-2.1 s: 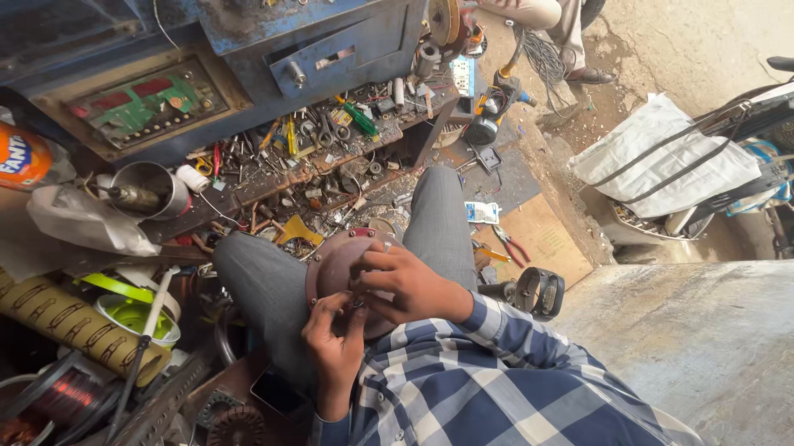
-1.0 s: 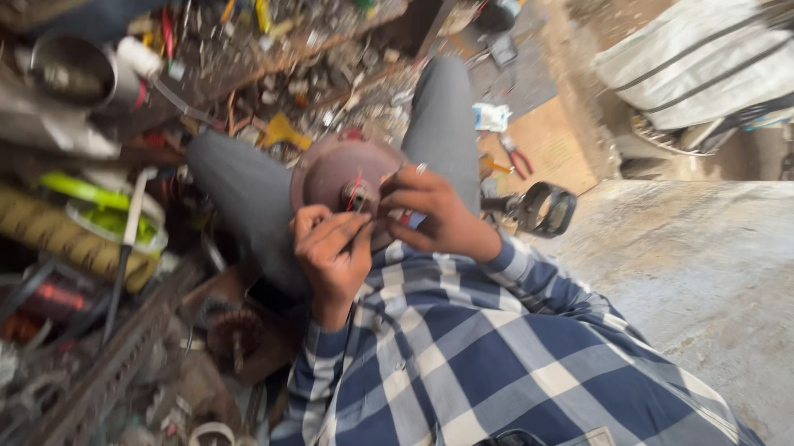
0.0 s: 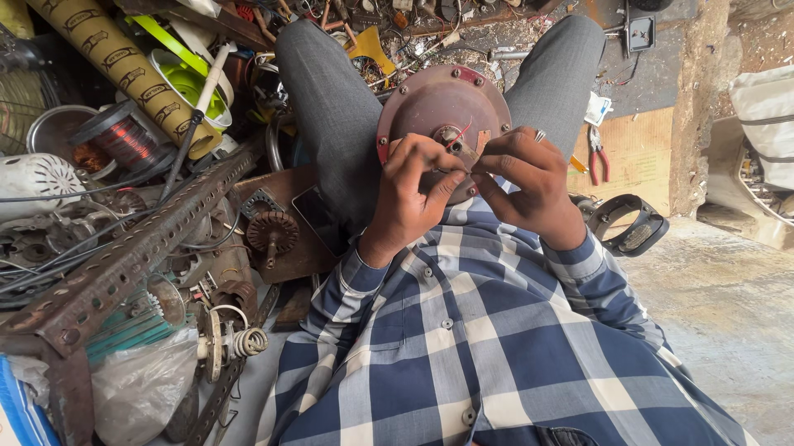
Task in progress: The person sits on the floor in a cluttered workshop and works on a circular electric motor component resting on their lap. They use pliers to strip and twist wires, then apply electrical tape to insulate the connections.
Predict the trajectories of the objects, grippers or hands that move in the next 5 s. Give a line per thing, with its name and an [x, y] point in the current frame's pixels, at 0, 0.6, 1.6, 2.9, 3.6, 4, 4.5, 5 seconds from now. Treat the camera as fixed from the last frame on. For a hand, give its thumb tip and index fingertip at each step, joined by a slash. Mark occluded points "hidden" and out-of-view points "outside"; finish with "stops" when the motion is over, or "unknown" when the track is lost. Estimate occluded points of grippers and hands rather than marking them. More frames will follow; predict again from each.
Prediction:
left hand: [465, 171]/[451, 162] [468, 167]/[452, 157] [472, 172]/[466, 161] [474, 171]/[453, 143] [440, 146]/[425, 123] [449, 146]/[447, 136] [452, 148]/[452, 139] [469, 169]/[455, 145]
right hand: [477, 175]/[477, 166] [480, 169]/[480, 170] [491, 174]/[483, 163] [484, 178]/[488, 173] [517, 161]/[517, 153] [516, 150]/[518, 138] [475, 160]/[481, 136] [475, 159]/[480, 153]

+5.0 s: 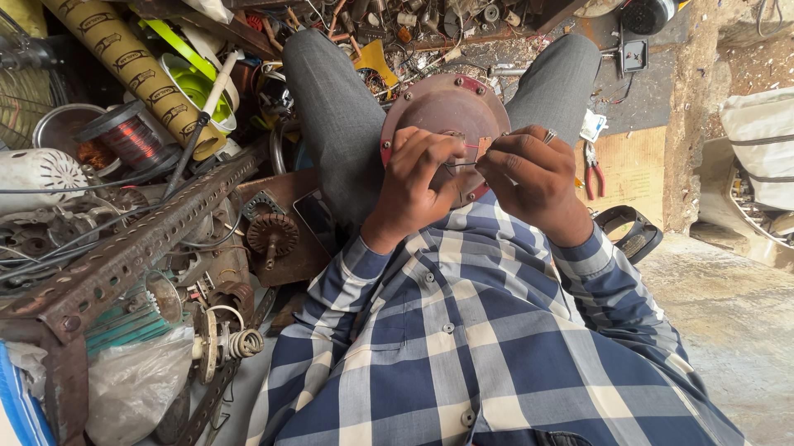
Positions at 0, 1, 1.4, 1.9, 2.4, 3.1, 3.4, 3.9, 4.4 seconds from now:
thin red, blue and black motor wires: [463, 161] [452, 149] [463, 163] [462, 166] [450, 148] [453, 148] [428, 153] [428, 147] [412, 146]
left hand: [473, 174]/[460, 150] [459, 166]/[480, 140] [469, 166]/[464, 129] [469, 167]/[465, 130] [467, 160]/[466, 136] [445, 159]/[435, 151] [361, 131]/[351, 118] [423, 145]/[424, 137] [380, 133]/[373, 128]
right hand: [479, 164]/[484, 158] [479, 165]/[478, 159] [476, 167]/[477, 163] [477, 171]/[478, 164] [478, 172]/[483, 164] [519, 159]/[523, 157] [486, 163]/[490, 139] [442, 132]/[442, 121] [511, 116]/[507, 99]

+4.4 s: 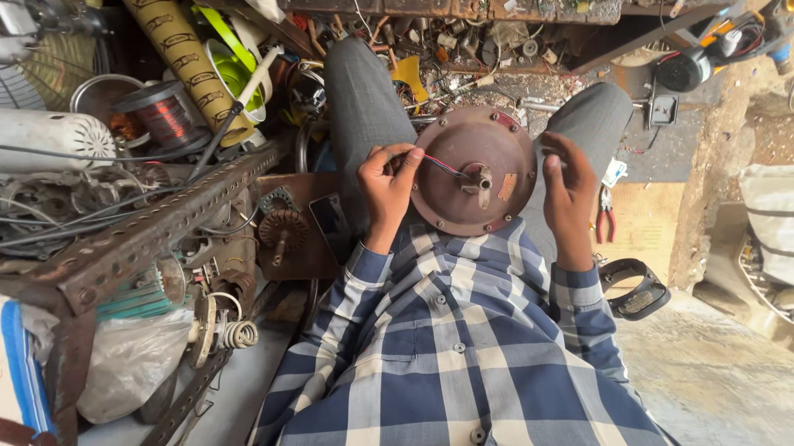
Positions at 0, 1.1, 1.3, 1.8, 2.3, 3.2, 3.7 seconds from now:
round maroon fan motor: [473, 171] [487, 175] [490, 175] [497, 181] [497, 179] [491, 183] [488, 183]
left hand: [416, 151]/[409, 145] [421, 147]/[432, 127] [423, 145]/[435, 127] stops
right hand: [548, 155]/[545, 137] [538, 148]/[523, 141] [536, 151]/[524, 144] [550, 163]/[528, 148] [561, 166]/[525, 155] [559, 166]/[518, 152] [556, 163]/[516, 149]

